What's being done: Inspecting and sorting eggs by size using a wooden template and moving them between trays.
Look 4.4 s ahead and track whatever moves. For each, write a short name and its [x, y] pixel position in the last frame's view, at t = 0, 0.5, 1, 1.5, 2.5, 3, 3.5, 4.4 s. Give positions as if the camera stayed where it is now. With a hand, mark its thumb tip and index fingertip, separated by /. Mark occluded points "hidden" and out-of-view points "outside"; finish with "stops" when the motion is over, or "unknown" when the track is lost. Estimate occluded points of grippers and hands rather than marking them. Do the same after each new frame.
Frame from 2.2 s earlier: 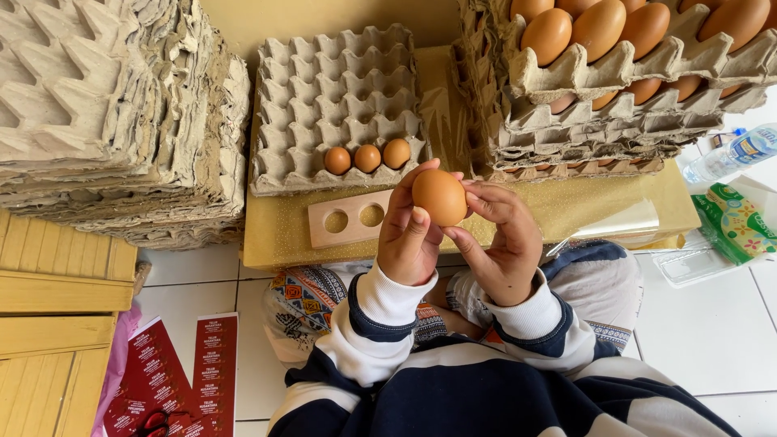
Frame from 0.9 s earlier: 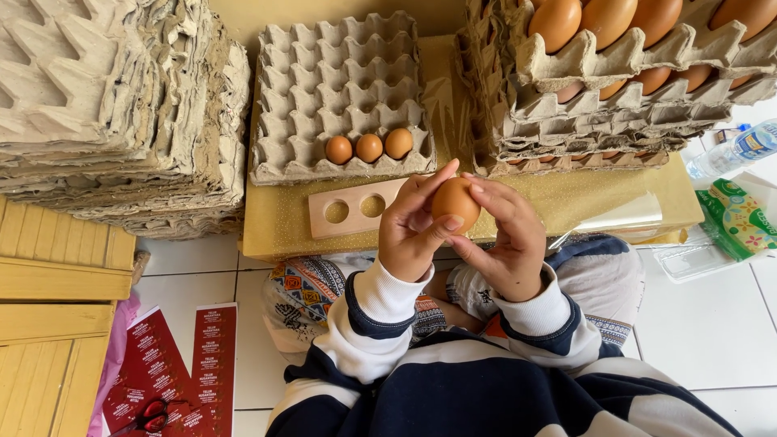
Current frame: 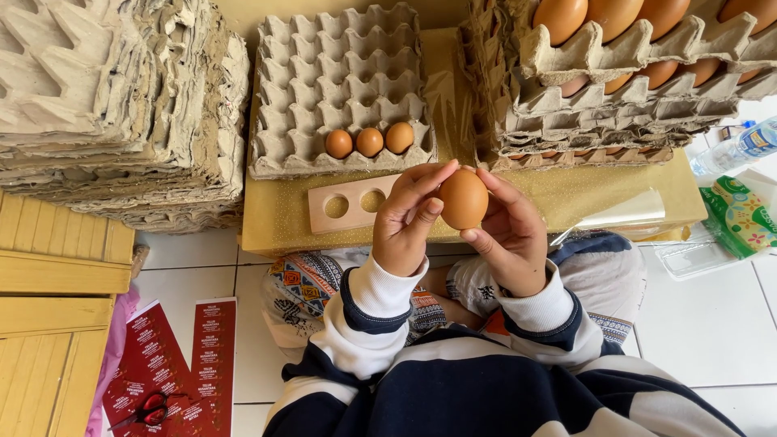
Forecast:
left hand: [444, 200]/[456, 163] [478, 236]/[463, 162] [481, 238]/[456, 165] [483, 233]/[456, 165] [473, 228]/[438, 161] [455, 220]/[435, 167] [442, 214]/[445, 174] [453, 224]/[453, 187]
right hand: [464, 234]/[485, 176] [485, 227]/[482, 166] [488, 224]/[470, 169] [480, 219]/[461, 183] [454, 225]/[477, 180] [460, 224]/[477, 176] [475, 227]/[482, 176] [514, 209]/[483, 175]

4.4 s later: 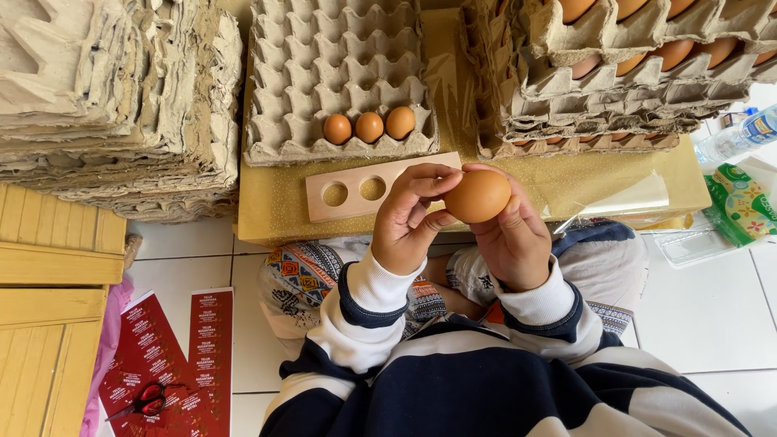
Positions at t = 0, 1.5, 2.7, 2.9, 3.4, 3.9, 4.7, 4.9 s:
brown egg: [477, 195] [464, 200] [476, 195] [476, 196] [468, 201] [462, 203] [474, 218] [478, 221]
left hand: [454, 214]/[454, 175] [486, 242]/[451, 161] [483, 230]/[467, 159] [489, 232]/[470, 160] [484, 244]/[463, 166] [480, 244]/[452, 166] [489, 254]/[467, 181] [489, 259]/[471, 186]
right hand: [516, 199]/[484, 164] [493, 185]/[450, 192] [493, 215]/[481, 167] [482, 224]/[485, 171] [505, 202]/[470, 176] [492, 208]/[466, 182] [502, 234]/[486, 189] [499, 240]/[483, 192]

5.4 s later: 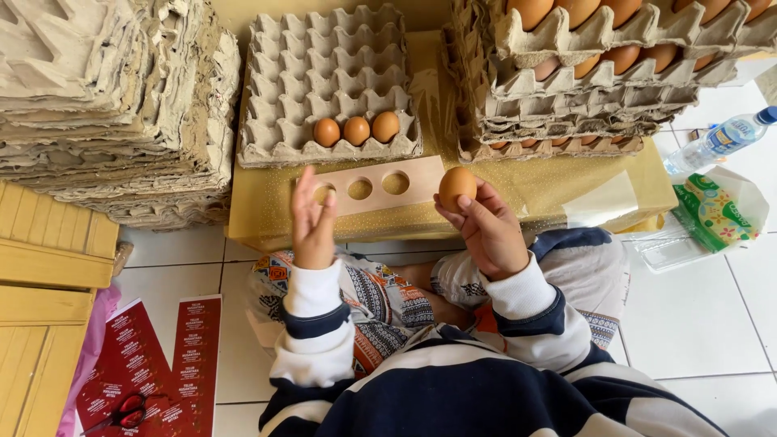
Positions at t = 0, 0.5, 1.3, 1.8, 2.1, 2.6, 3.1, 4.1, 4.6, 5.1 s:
brown egg: [458, 189] [448, 185] [446, 187] [450, 191] [453, 204] [458, 220] [467, 226] [520, 173] [418, 161] [406, 158]
wooden template with three holes: [373, 187] [371, 184] [378, 177] [380, 186] [380, 203] [384, 211] [386, 215] [437, 144] [475, 150] [474, 154]
left hand: [335, 191]/[312, 163] [296, 193]/[281, 185] [307, 186]/[310, 167] [310, 206]/[327, 177] [317, 223]/[333, 198] [319, 228]/[353, 186] [301, 235]/[357, 183] [342, 182]/[377, 118] [361, 159]/[409, 128] [365, 162]/[405, 123]
right hand: [464, 200]/[460, 177] [448, 193]/[454, 180] [445, 197]/[450, 180] [448, 201]/[451, 183] [449, 215]/[452, 194] [459, 232]/[460, 210] [472, 234]/[467, 216] [514, 198]/[546, 144] [402, 188]/[421, 137] [401, 177]/[404, 140]

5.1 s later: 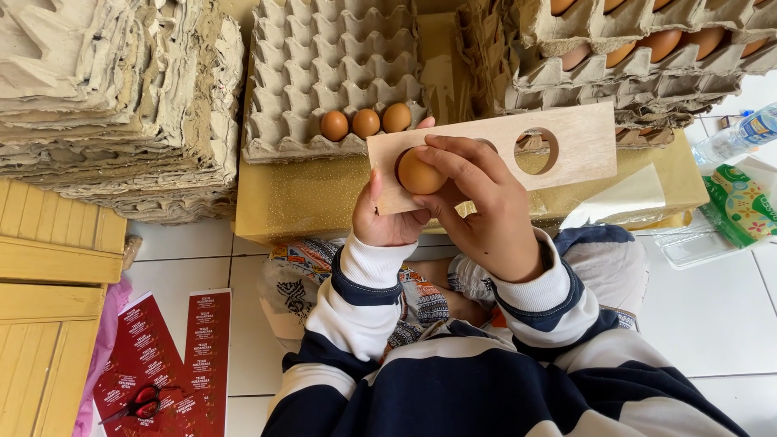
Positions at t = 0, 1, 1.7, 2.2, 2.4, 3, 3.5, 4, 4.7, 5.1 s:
brown egg: [421, 170] [422, 169] [408, 162] [410, 170] [402, 172] [387, 190] [433, 160] [424, 156] [403, 147] [412, 156]
wooden template with three holes: [492, 158] [489, 165] [485, 165] [470, 170] [476, 173] [455, 196] [437, 168] [440, 160] [418, 154] [423, 162]
left hand: [375, 170]/[417, 127] [384, 173]/[418, 149] [366, 164]/[401, 145] [337, 203]/[407, 150] [349, 208]/[406, 154] [408, 215]/[416, 159] [392, 183]/[413, 148] [377, 168]/[415, 133] [356, 162]/[395, 132] [375, 172]/[414, 157]
right hand: [416, 190]/[420, 151] [419, 193]/[413, 148] [425, 210]/[437, 135] [395, 199]/[411, 139] [386, 203]/[403, 141] [378, 221]/[383, 161] [418, 188]/[434, 130] [415, 181]/[420, 128] [481, 142]/[494, 91] [394, 190]/[423, 123]

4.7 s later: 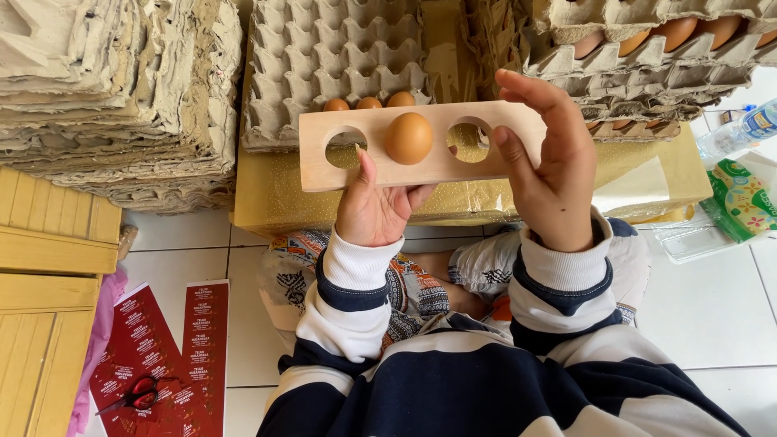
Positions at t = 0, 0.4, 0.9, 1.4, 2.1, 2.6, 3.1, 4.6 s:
brown egg: [409, 138] [420, 147] [472, 131] [491, 135] [447, 154] [441, 158] [439, 160] [413, 209]
wooden template with three holes: [425, 146] [430, 153] [406, 154] [393, 157] [398, 158] [395, 161] [393, 165] [407, 159]
left hand: [361, 153]/[400, 123] [380, 163]/[420, 149] [359, 160]/[390, 131] [386, 172]/[396, 139] [385, 171]/[412, 122] [382, 180]/[408, 119] [382, 182]/[408, 119] [419, 219]/[427, 201]
right hand: [493, 133]/[509, 79] [400, 182]/[432, 113] [450, 150]/[481, 102] [484, 145]/[494, 114] [423, 183]/[452, 128] [435, 180]/[441, 128] [452, 179]/[443, 131] [448, 195]/[465, 148]

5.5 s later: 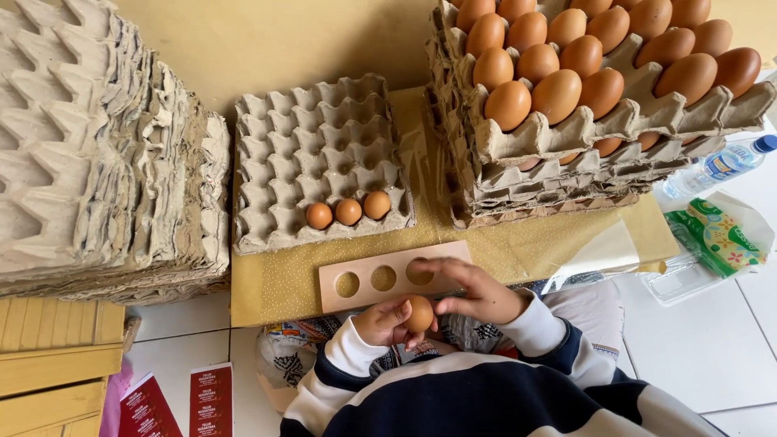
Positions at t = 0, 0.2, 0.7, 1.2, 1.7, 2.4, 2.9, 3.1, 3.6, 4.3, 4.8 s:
brown egg: [416, 313] [422, 309] [434, 312] [492, 254] [618, 36] [545, 7] stops
brown egg: [607, 28] [607, 28] [607, 28] [607, 28] [607, 28] [607, 28] [607, 28] [607, 28] [607, 28] [607, 27] [643, 43]
left hand: [408, 300]/[430, 305] [410, 295]/[433, 296] [410, 308]/[447, 324] [443, 329]/[457, 335] [442, 332]/[440, 339] [441, 328]/[438, 335] [439, 327]/[438, 335] [439, 327]/[439, 335] [436, 328]/[435, 334] [436, 325]/[434, 332] [444, 327]/[441, 335]
right hand: [433, 309]/[417, 270] [431, 325]/[415, 293] [444, 327]/[428, 296] [498, 277]/[483, 237] [617, 69]/[631, 13] [546, 26]/outside [542, 27]/[541, 8] outside [619, 27]/[605, 23] [601, 58]/[604, 19] [616, 81]/[667, 28]

